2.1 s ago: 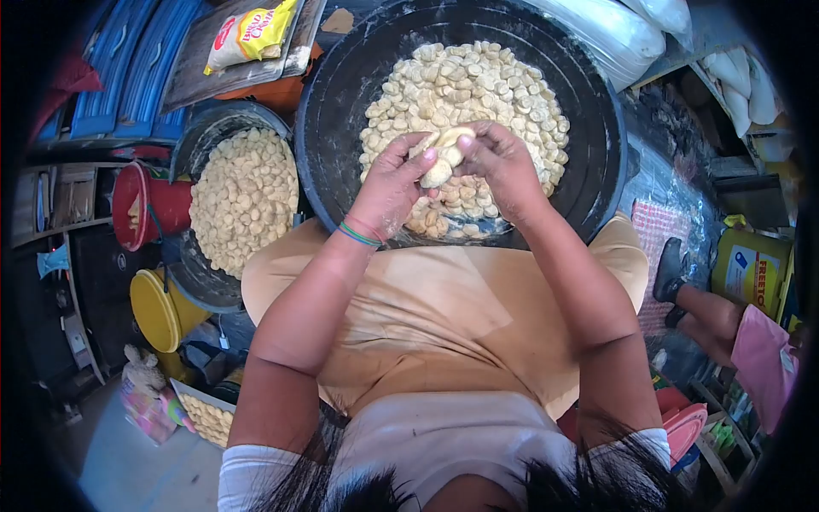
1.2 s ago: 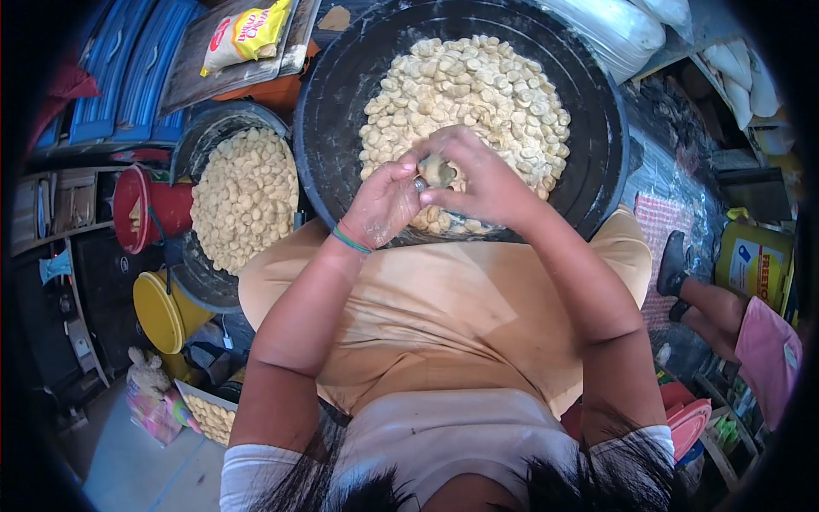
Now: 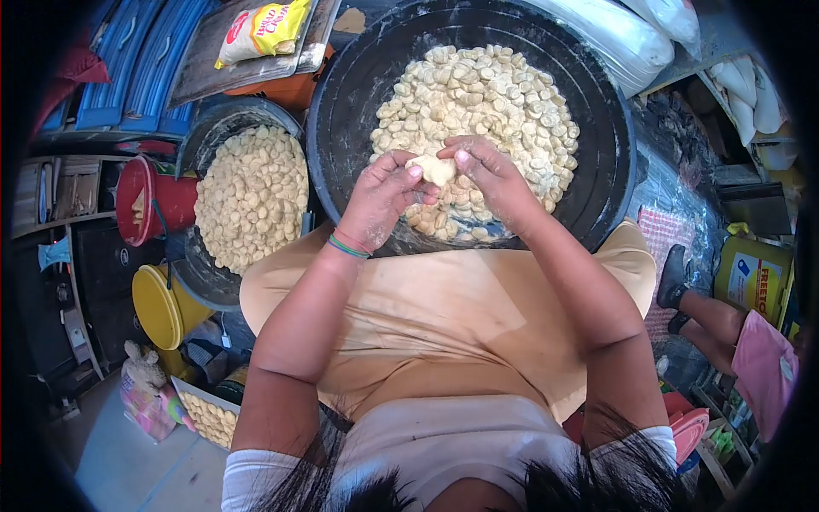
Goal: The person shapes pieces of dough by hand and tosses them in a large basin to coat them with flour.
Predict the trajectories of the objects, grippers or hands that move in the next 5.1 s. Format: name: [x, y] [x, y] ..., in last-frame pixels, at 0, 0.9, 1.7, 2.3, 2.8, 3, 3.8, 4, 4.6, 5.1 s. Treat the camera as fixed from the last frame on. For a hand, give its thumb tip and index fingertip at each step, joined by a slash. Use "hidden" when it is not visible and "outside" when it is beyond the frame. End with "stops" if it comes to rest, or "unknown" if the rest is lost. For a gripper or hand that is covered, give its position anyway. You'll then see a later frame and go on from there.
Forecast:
pale dough lump: [433, 169] [428, 168] [443, 158] [438, 168] [396, 169] [389, 175] hidden hidden hidden hidden
small dough piece: hidden hidden hidden hidden [504, 124] [509, 145] hidden hidden hidden hidden
pile of floured dough pieces: [475, 125] [475, 125] [475, 125] [475, 125] [475, 125] [475, 125] [475, 125] [466, 134] [443, 108] [450, 114]
left hand: [416, 167]/[422, 159] [402, 175]/[415, 165] [424, 173]/[430, 161] [428, 180]/[429, 163] [400, 167]/[409, 153] [393, 151]/[400, 151] [378, 138]/[366, 130] [335, 131]/[311, 103] [328, 134]/[308, 104] [328, 133]/[308, 104]
right hand: [450, 161]/[445, 145] [445, 172]/[437, 158] [484, 135]/[481, 123] [457, 160]/[457, 152] [518, 125]/[513, 111] [507, 122]/[507, 117] [462, 134]/[454, 137] [471, 205]/[486, 212] [411, 162]/[401, 175] [403, 131]/[405, 117]

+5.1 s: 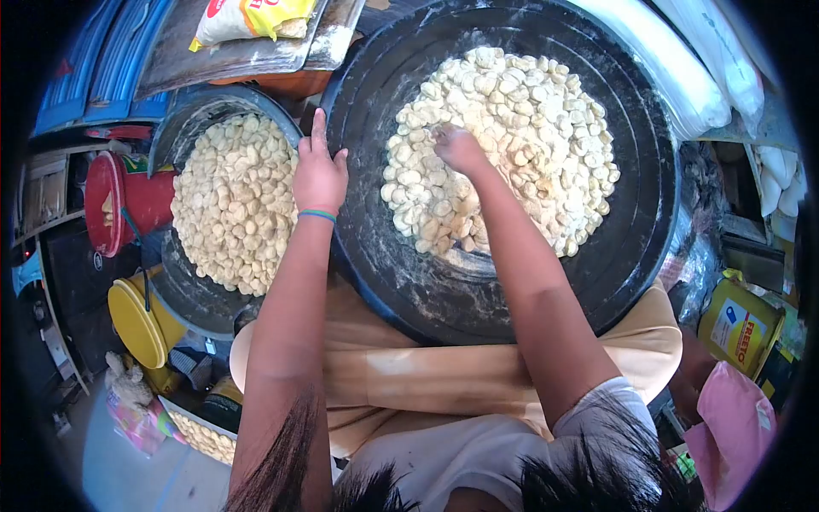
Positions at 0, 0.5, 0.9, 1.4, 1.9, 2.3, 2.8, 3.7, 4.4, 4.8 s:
small oblong dough piece: hidden hidden hidden [444, 201] [447, 187] [370, 146] [358, 150] hidden hidden hidden
left hand: [342, 152]/[318, 112] [341, 153]/[317, 111] [341, 151]/[318, 110] [341, 150]/[317, 112] [341, 150]/[319, 110] [348, 156]/[351, 124] [355, 154]/[347, 144] stops
right hand: [431, 150]/[434, 130] [431, 154]/[428, 146] [400, 184]/[399, 167] [441, 199]/[434, 190] [446, 193]/[446, 174] [367, 152]/[368, 147] [425, 112]/[425, 93] [388, 185]/[402, 144] [399, 245]/[394, 209] [428, 171]/[438, 129]

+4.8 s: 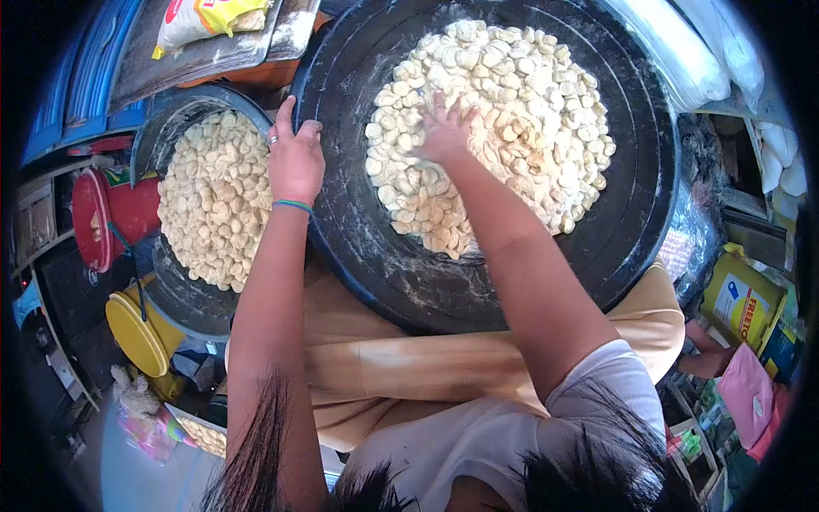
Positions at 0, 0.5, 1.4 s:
right hand: [412, 152]/[420, 108] [423, 212]/[412, 194] [491, 231]/[512, 231]

